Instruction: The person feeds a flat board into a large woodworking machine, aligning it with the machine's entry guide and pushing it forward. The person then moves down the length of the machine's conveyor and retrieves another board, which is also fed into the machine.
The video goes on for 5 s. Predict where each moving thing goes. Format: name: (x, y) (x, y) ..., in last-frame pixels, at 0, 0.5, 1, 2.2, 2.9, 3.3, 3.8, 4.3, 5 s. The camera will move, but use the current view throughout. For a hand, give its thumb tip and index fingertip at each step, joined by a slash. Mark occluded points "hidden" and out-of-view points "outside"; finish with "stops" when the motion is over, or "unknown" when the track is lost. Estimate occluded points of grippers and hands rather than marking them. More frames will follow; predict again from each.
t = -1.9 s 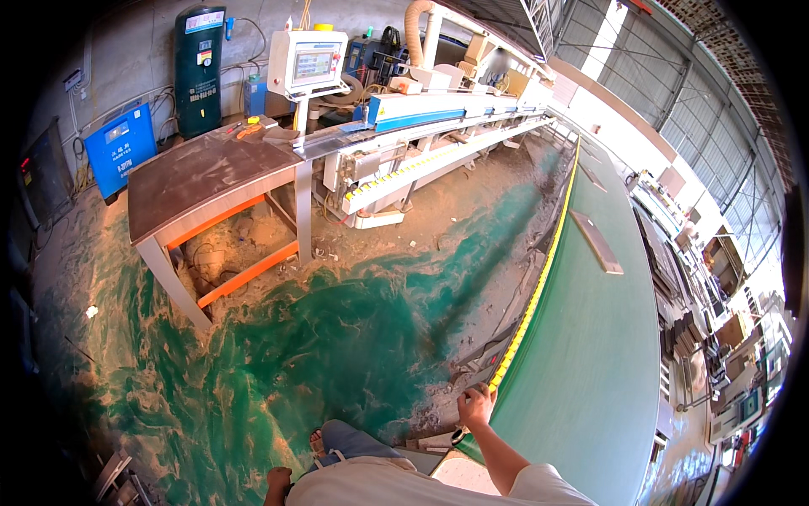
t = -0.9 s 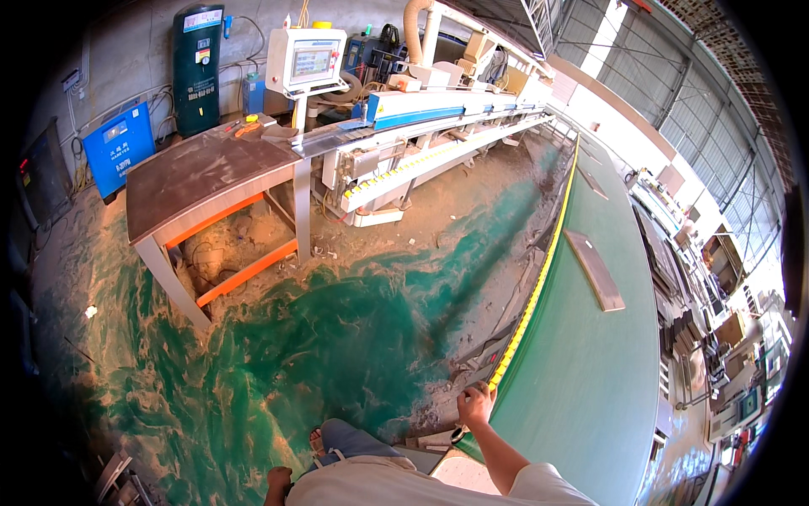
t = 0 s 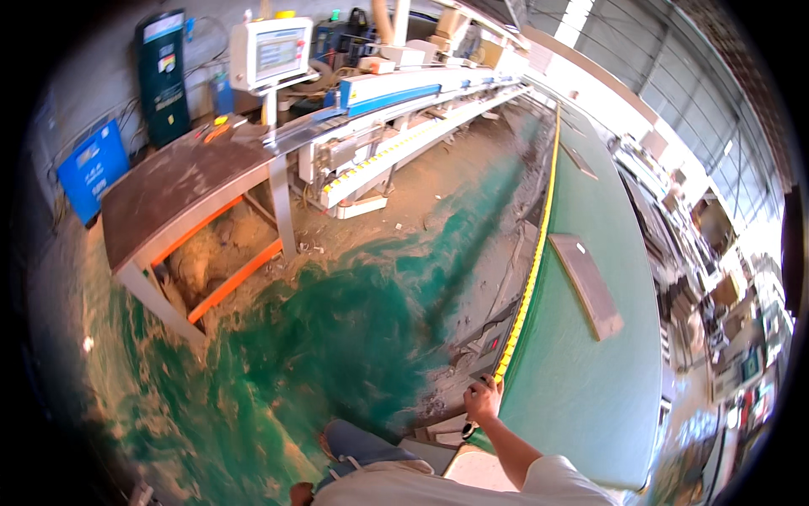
brown rectangular board with white label: (585, 285) (585, 285) (585, 285) (588, 404) (396, 179) (334, 174) (346, 162) (365, 161) (435, 107)
left hand: (314, 483)/(314, 482) (280, 430)/(282, 430) (356, 334)/(352, 334) (400, 292)/(392, 294) (355, 170)/(359, 178) (295, 169)/(300, 175) (308, 155)/(312, 160) (327, 148)/(330, 153) (355, 143)/(353, 146)
right hand: (470, 389)/(471, 387) (477, 388)/(490, 371) (489, 392)/(502, 384) (580, 477)/(582, 480) (427, 157)/(430, 170) (354, 147)/(362, 160) (361, 137)/(367, 150) (377, 132)/(383, 144) (535, 272)/(530, 278)

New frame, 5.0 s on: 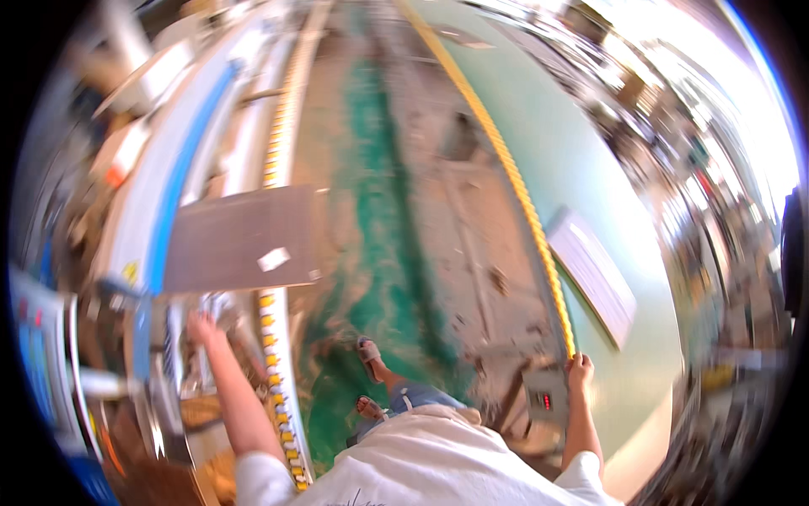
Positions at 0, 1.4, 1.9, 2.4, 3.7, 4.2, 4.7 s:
brown rectangular board with white label: (592, 276) (623, 374) (458, 290) (266, 372) (252, 333) (257, 278) (271, 108)
left hand: (212, 309)/(213, 311) (607, 348)/(601, 332) (443, 387)/(439, 383) (229, 443)/(240, 431) (204, 376)/(217, 372) (199, 325)/(211, 322) (301, 327)/(310, 318)
right hand: (576, 352)/(570, 357) (611, 405)/(595, 412) (537, 306)/(522, 313) (303, 332)/(318, 331) (239, 266)/(263, 271) (322, 213)/(325, 209) (520, 385)/(518, 388)

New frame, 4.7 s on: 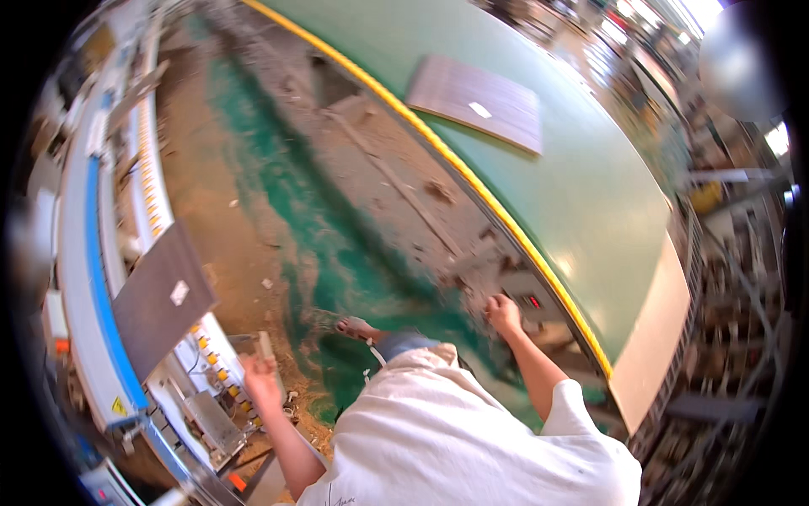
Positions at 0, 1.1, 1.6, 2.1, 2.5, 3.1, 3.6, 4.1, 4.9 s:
wide brown board with white label: (478, 104) (559, 188) (587, 229) (539, 219) (294, 381) (251, 449) (241, 441) (215, 400) (166, 326)
left hand: (246, 367)/(251, 352) (522, 189)/(512, 174) (562, 185)/(549, 165) (506, 254)/(481, 264) (286, 457)/(289, 438) outside/(291, 493) (271, 495)/(276, 483) (239, 464)/(249, 455) (197, 399)/(203, 387)
right hand: (490, 299)/(490, 302) (570, 274)/(560, 278) (584, 281)/(571, 288) (579, 220)/(570, 233) (323, 300)/(328, 299) (201, 403)/(213, 385) (190, 384)/(205, 370) (163, 344)/(176, 332) (563, 287)/(558, 289)

